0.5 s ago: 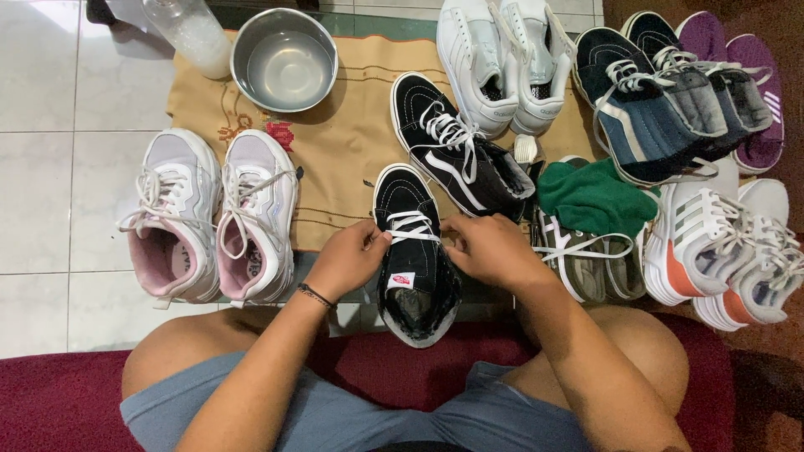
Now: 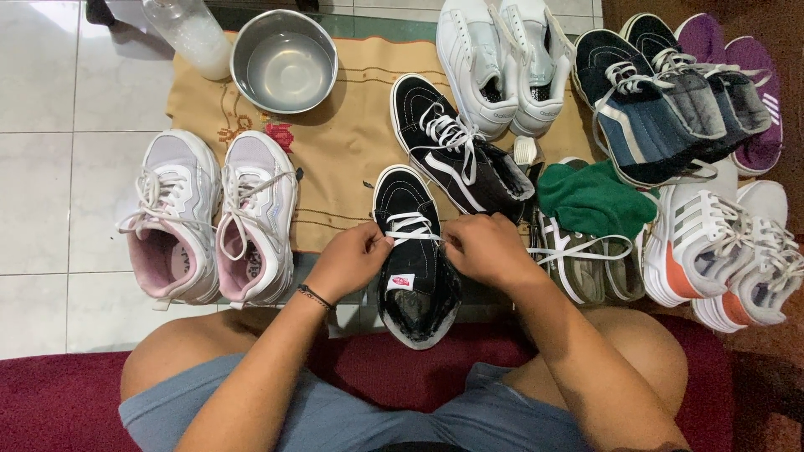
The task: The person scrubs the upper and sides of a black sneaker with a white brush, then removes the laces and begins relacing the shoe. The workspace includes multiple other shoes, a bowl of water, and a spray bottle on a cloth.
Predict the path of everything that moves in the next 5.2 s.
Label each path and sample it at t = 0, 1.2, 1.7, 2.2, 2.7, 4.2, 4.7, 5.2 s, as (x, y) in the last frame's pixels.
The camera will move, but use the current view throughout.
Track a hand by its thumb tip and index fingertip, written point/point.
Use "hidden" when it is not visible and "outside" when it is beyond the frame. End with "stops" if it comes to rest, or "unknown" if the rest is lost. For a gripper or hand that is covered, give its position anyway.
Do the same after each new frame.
white shoelace: (412, 232) (422, 236) (423, 239) (408, 233) (395, 231) stops
left hand: (387, 239)/(379, 252) (409, 230)/(404, 242) (417, 220)/(413, 223) (373, 194)/(366, 171) (366, 221)/(370, 195) (257, 183)/(253, 182) (167, 217)/(174, 233) (315, 234)/(290, 202)
right hand: (446, 245)/(452, 245) (450, 249)/(453, 245) (447, 253)/(451, 249) (451, 247)/(457, 244) (448, 230)/(454, 227) (448, 228)/(453, 226) (448, 226)/(451, 222) (451, 211)/(453, 205)

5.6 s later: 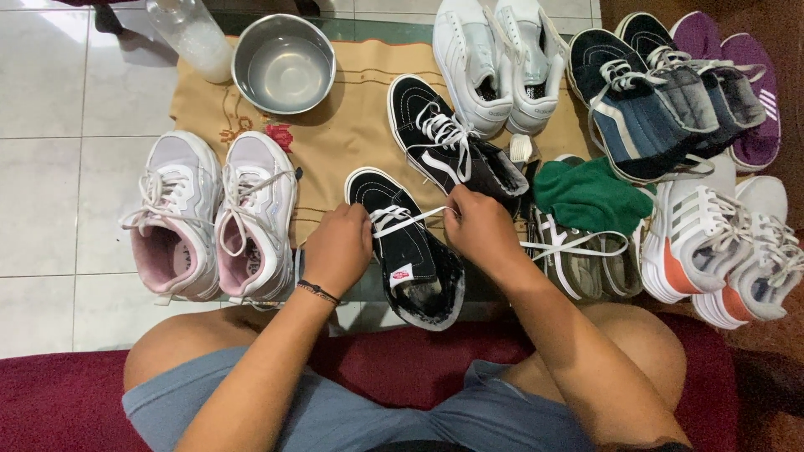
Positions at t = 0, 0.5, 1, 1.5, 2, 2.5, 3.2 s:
black high-top sneaker: (403, 249) (403, 249) (404, 248) (397, 245) (388, 234) (389, 236) (351, 242)
white shoelace: (394, 223) (395, 224) (394, 223) (397, 220) (394, 215) (392, 218) (369, 221)
left hand: (368, 225)/(364, 222) (369, 233)/(362, 231) (369, 259)/(362, 266) (388, 246)/(368, 225) (405, 314)/(390, 277) (377, 225)/(388, 230) (337, 249)/(348, 233)
right hand: (447, 212)/(452, 208) (446, 213)/(453, 209) (446, 213)/(451, 212) (428, 235)/(431, 234) (446, 221)/(455, 221) (445, 226)/(451, 226) (537, 233)/(540, 230)

